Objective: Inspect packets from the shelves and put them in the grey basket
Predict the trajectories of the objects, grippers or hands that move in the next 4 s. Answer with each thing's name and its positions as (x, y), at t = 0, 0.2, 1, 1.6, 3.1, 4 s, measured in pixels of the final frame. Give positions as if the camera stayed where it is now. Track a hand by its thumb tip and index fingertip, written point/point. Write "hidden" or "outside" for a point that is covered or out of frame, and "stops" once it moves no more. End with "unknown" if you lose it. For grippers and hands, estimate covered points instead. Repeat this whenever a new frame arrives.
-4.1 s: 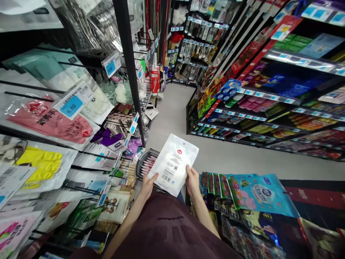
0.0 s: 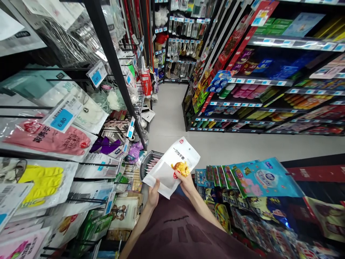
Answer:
white packet of disposable gloves: (172, 168) (173, 168) (170, 173) (171, 176) stops
left hand: (157, 178)/(155, 170) (154, 177)/(151, 169) (160, 178)/(160, 176) (161, 179)/(161, 176) (161, 180)/(163, 182) (157, 178)/(158, 174)
right hand: (177, 172)/(178, 163) (176, 171)/(180, 162) (178, 171)/(176, 170) (175, 175)/(176, 172) (174, 176)/(175, 173) (173, 177)/(173, 173)

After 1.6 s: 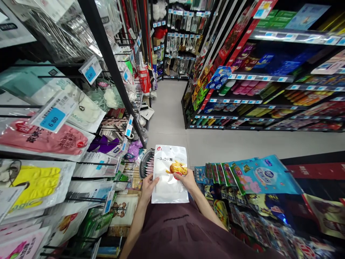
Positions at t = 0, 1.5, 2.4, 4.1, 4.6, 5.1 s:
white packet of disposable gloves: (170, 174) (170, 177) (169, 176) hidden (154, 181) (150, 182)
right hand: (174, 174)/(175, 170) (173, 174)/(174, 172) (172, 175)/(172, 171) (174, 178)/(174, 177) (173, 175)/(168, 179) (163, 188)/(164, 185)

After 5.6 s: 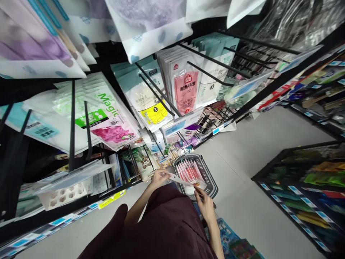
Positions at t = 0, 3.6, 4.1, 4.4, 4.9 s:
white packet of disposable gloves: (182, 181) (194, 186) stops
left hand: (172, 175)/(171, 175) (181, 184)/(182, 185) (199, 186)/(199, 187) (208, 186)/(208, 187) (201, 189)/(200, 183)
right hand: (195, 192)/(194, 186) (199, 213)/(201, 216) (205, 220)/(215, 225) (209, 219)/(222, 223) (213, 216)/(222, 219)

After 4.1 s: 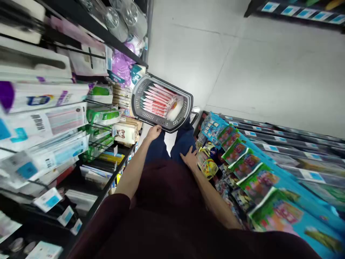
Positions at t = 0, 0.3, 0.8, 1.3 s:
left hand: (160, 130)/(162, 129) (174, 114)/(176, 113) (176, 113)/(173, 107) (173, 113)/(173, 111)
right hand: (181, 153)/(193, 146) (187, 144)/(200, 137) (192, 135)/(201, 130) (191, 134)/(200, 128)

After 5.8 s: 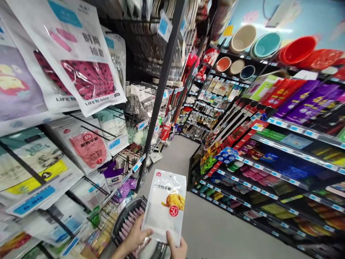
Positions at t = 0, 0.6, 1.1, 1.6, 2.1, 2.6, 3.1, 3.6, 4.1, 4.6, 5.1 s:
white packet of disposable gloves: (165, 206) (163, 207) (163, 207) (163, 207) (162, 207) (164, 207) (164, 206) (162, 206) (181, 252) (161, 245) (157, 245)
left hand: (153, 233)/(152, 215) (152, 230)/(151, 215) (153, 230)/(151, 215) (151, 227)/(150, 214) (150, 226)/(149, 213) (150, 223)/(150, 214) (150, 221)/(150, 213) (145, 217)/(147, 210) (156, 248)/(160, 244) (150, 224)/(156, 224) (150, 225)/(150, 224)
right hand: (167, 233)/(169, 235) (165, 237)/(165, 237) (165, 237)/(165, 240) (162, 237)/(163, 241) (162, 236)/(163, 241) (162, 235)/(162, 239) (162, 234)/(162, 239) (163, 234)/(161, 239) (177, 239)/(168, 230) (170, 245)/(174, 235) (170, 243)/(172, 234)

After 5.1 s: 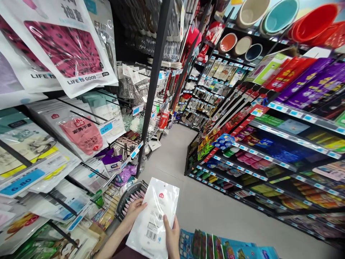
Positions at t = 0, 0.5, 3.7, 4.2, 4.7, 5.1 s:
white packet of disposable gloves: (154, 219) (151, 218) (154, 214) (176, 212) (168, 205) (158, 200)
left hand: (148, 203)/(148, 202) (144, 198)/(144, 198) (156, 212)/(158, 204) (160, 222)/(163, 210) (154, 212)/(154, 206) (144, 209)/(143, 203)

